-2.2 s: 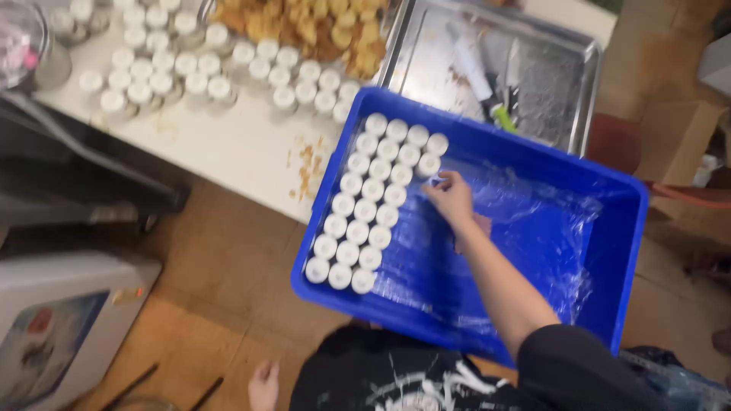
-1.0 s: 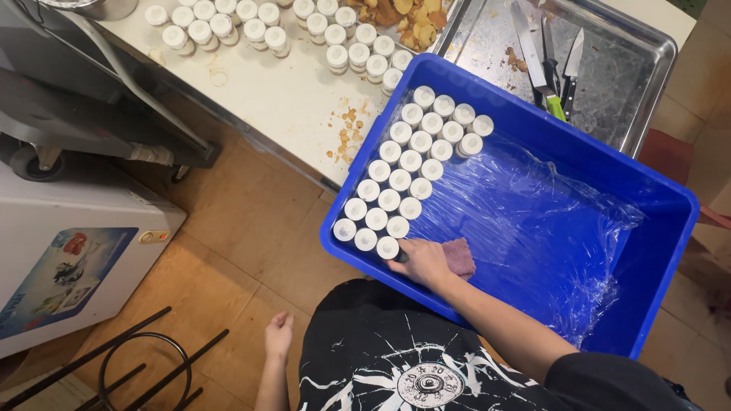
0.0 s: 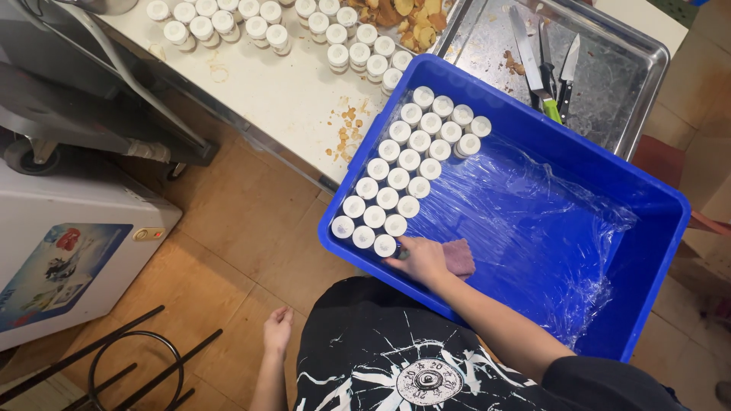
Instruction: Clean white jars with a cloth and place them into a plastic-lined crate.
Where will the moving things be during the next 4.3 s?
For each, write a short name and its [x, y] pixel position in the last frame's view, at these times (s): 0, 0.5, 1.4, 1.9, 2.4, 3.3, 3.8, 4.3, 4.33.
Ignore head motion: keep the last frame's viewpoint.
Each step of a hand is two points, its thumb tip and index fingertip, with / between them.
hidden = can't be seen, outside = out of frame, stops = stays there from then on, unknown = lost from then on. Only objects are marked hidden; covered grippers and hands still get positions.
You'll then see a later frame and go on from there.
green and purple cloth: [456, 257] [455, 256] [455, 253] [498, 271] [533, 286] [611, 404] [616, 398] [613, 366] [614, 366]
small white-lidded jar: [338, 57] [338, 57] [338, 57] [330, 63] [336, 97] [589, 356] [615, 362] [622, 351] [624, 353]
left hand: [290, 308]/[287, 306] [292, 308]/[289, 306] [293, 162]/[288, 155] [350, 79]/[325, 58] [362, 111]/[332, 98] [597, 322]/[574, 317] [618, 330]/[597, 322] [606, 338]/[595, 308] [607, 339]/[597, 309]
right hand: [385, 261]/[400, 247] [387, 258]/[398, 246] [450, 266]/[477, 231] unknown

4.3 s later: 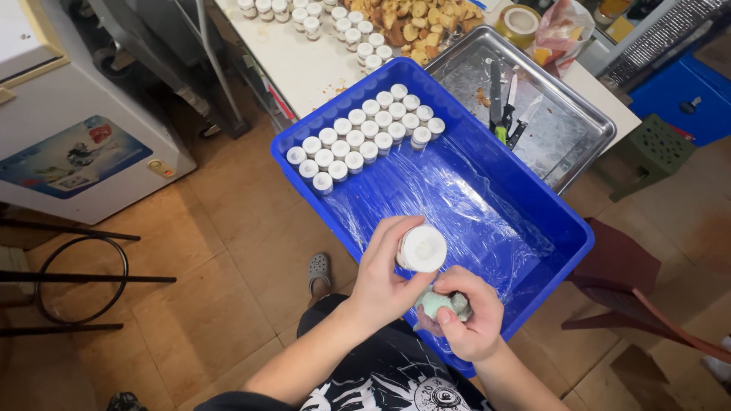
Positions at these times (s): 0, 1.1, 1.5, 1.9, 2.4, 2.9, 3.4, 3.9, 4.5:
green and purple cloth: [440, 305] [436, 308] [448, 288] [424, 292] [453, 298] [434, 284] [425, 278] [419, 277] [413, 260]
small white-lidded jar: [421, 249] [416, 260] [409, 253] [411, 255] [420, 274] [399, 264] [392, 272] [390, 277] [396, 290]
left hand: [432, 264]/[418, 218] [432, 281]/[419, 230] [426, 283]/[400, 242] [426, 274]/[392, 244] [430, 298]/[405, 259] [370, 257]/[397, 242] [375, 243]/[398, 252] [392, 252]/[402, 258] [410, 267]/[405, 294]
right hand: [442, 306]/[443, 284] [432, 307]/[426, 280] [450, 288]/[463, 274] [403, 300]/[425, 295] [438, 292]/[453, 292] [423, 281]/[428, 274] [419, 273]/[417, 268] [415, 268]/[413, 266] [409, 260]/[407, 259]

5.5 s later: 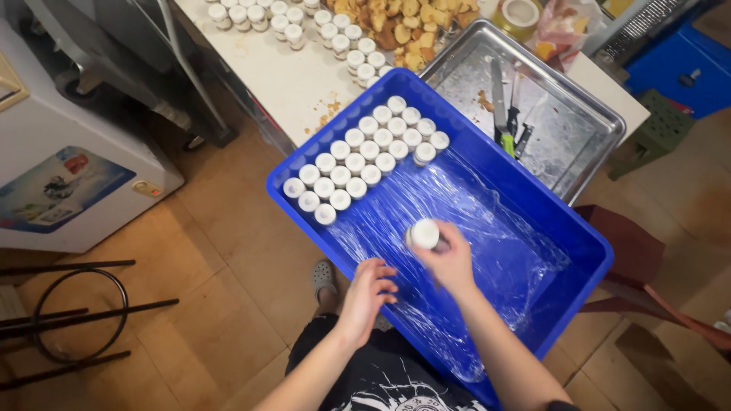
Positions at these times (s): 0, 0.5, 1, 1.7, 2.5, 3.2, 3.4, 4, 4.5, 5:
green and purple cloth: [441, 245] [437, 222] [440, 226] [438, 254] [486, 311] [427, 261] [432, 270] [489, 282] [493, 296] [491, 305]
small white-lidded jar: [424, 235] [407, 167] stops
small white-lidded jar: [365, 74] [365, 74] [365, 74] [365, 74] [324, 72] [359, 190] [397, 222] [460, 266] [469, 285] [467, 292]
left hand: [373, 264]/[385, 262] [263, 253]/[275, 251] [279, 218]/[292, 223] [356, 97]/[350, 83] [338, 91]/[323, 79] [376, 223]/[358, 200] [412, 257]/[397, 226] [469, 298]/[448, 259] [477, 319]/[461, 264] [428, 288]/[467, 262]
right hand: [414, 246]/[424, 225] [401, 180]/[419, 169] [406, 181]/[426, 179] [420, 271]/[456, 246] [484, 329]/[500, 323] [442, 255]/[438, 247] [434, 270]/[446, 255] [483, 280]/[491, 272] [497, 300]/[500, 291] [489, 310]/[499, 300]

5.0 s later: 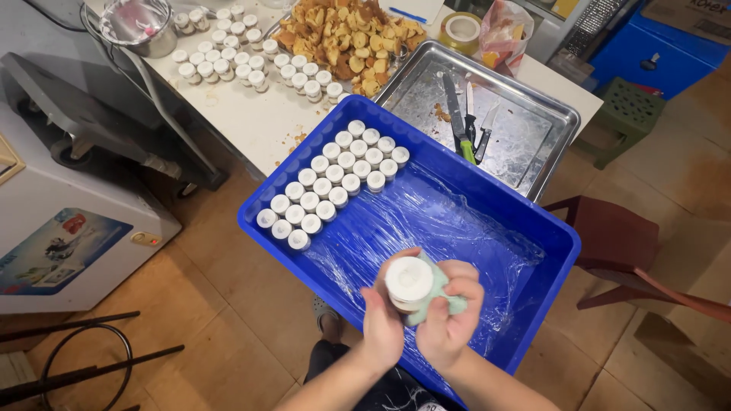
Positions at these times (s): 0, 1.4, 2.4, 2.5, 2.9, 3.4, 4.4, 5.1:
green and purple cloth: [439, 293] [424, 311] [413, 281] [427, 280] [443, 316] [442, 322] [419, 302] [417, 298]
small white-lidded jar: [409, 282] [385, 327] [397, 354] [394, 348] [395, 357] [392, 362] [379, 311] [371, 270]
left hand: [376, 284]/[416, 256] [387, 283]/[401, 287] [412, 315]/[424, 330] [403, 304]/[417, 310] [407, 303]/[424, 309] [404, 307]/[420, 315] [375, 295]/[391, 269] [376, 292]/[366, 263]
right hand: [436, 298]/[447, 288] [435, 294]/[428, 287] [400, 275]/[407, 267] [417, 268]/[424, 263] [426, 306]/[416, 306] [424, 301]/[425, 307] [416, 272]/[423, 273] [390, 291]/[392, 262]

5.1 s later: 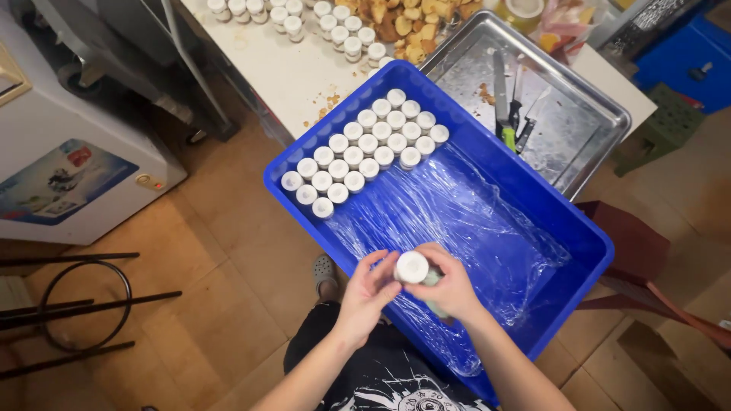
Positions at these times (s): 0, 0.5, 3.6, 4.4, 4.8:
green and purple cloth: [435, 292] [400, 225] [476, 264] [411, 250] [421, 257]
small white-lidded jar: [411, 268] [389, 181] [379, 171] stops
small white-lidded jar: [294, 27] [294, 27] [291, 108] [395, 210] [407, 223]
left hand: [395, 284]/[385, 252] [295, 260]/[288, 242] [323, 136]/[305, 113] [407, 248]/[390, 207] [411, 254]/[400, 215]
right hand: [408, 283]/[411, 254] [383, 194]/[399, 180] [499, 258]/[492, 267] [412, 245]/[415, 233] [428, 253]/[431, 244]

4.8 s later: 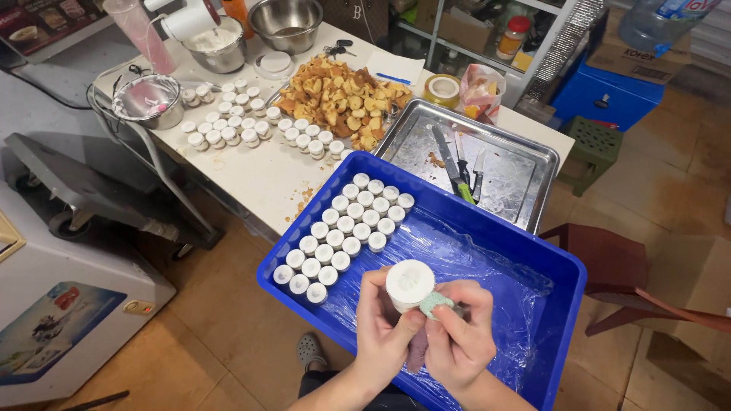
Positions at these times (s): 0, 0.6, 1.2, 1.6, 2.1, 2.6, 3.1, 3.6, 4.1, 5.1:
green and purple cloth: [428, 316] [426, 322] [418, 316] [407, 324] [402, 317] [406, 315] [404, 336] [417, 314] [421, 330] [363, 278]
small white-lidded jar: [409, 285] [407, 287] [396, 288] [394, 288] [386, 282] [384, 286] [383, 296] [393, 311] [380, 317] [360, 260]
left hand: [419, 314]/[402, 280] [406, 315]/[404, 272] [393, 316]/[410, 278] [391, 318]/[395, 266] [360, 302]/[380, 265] [353, 270]/[389, 270] [362, 263]/[388, 275] [390, 281]/[402, 300] [372, 287]/[384, 302] [230, 307]/[244, 308]
right hand: [434, 310]/[435, 301] [438, 307]/[436, 285] [413, 318]/[417, 309] [415, 318]/[418, 306] [407, 310]/[409, 299] [408, 307]/[408, 295] [414, 302]/[405, 279] [407, 266]/[397, 268] [396, 339]/[395, 295] [347, 266]/[365, 258]

